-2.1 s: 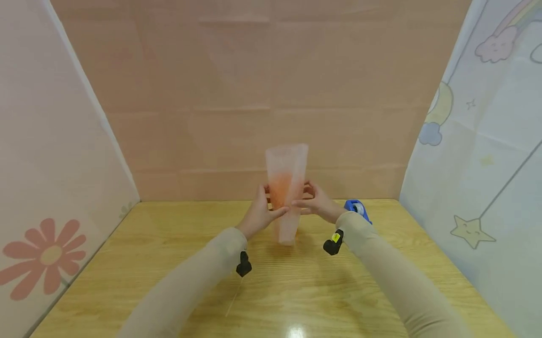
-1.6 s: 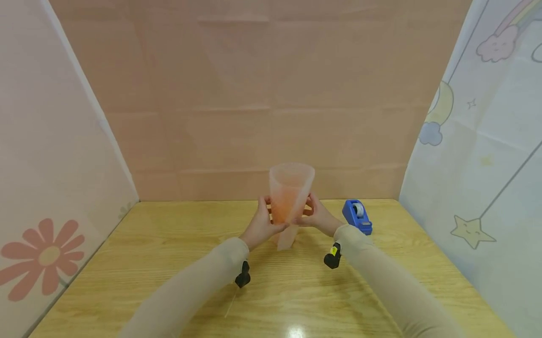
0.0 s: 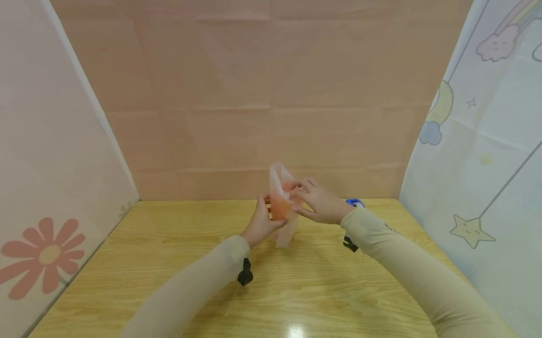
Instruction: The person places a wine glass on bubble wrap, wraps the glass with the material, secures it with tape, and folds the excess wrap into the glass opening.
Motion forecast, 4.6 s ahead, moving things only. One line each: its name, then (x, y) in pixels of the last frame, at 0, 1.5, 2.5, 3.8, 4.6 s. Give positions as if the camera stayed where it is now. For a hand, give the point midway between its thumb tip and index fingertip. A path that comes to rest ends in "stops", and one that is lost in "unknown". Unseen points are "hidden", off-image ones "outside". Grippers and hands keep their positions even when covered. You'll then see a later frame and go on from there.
left hand: (284, 208) (284, 209) (285, 179) (285, 196) unknown

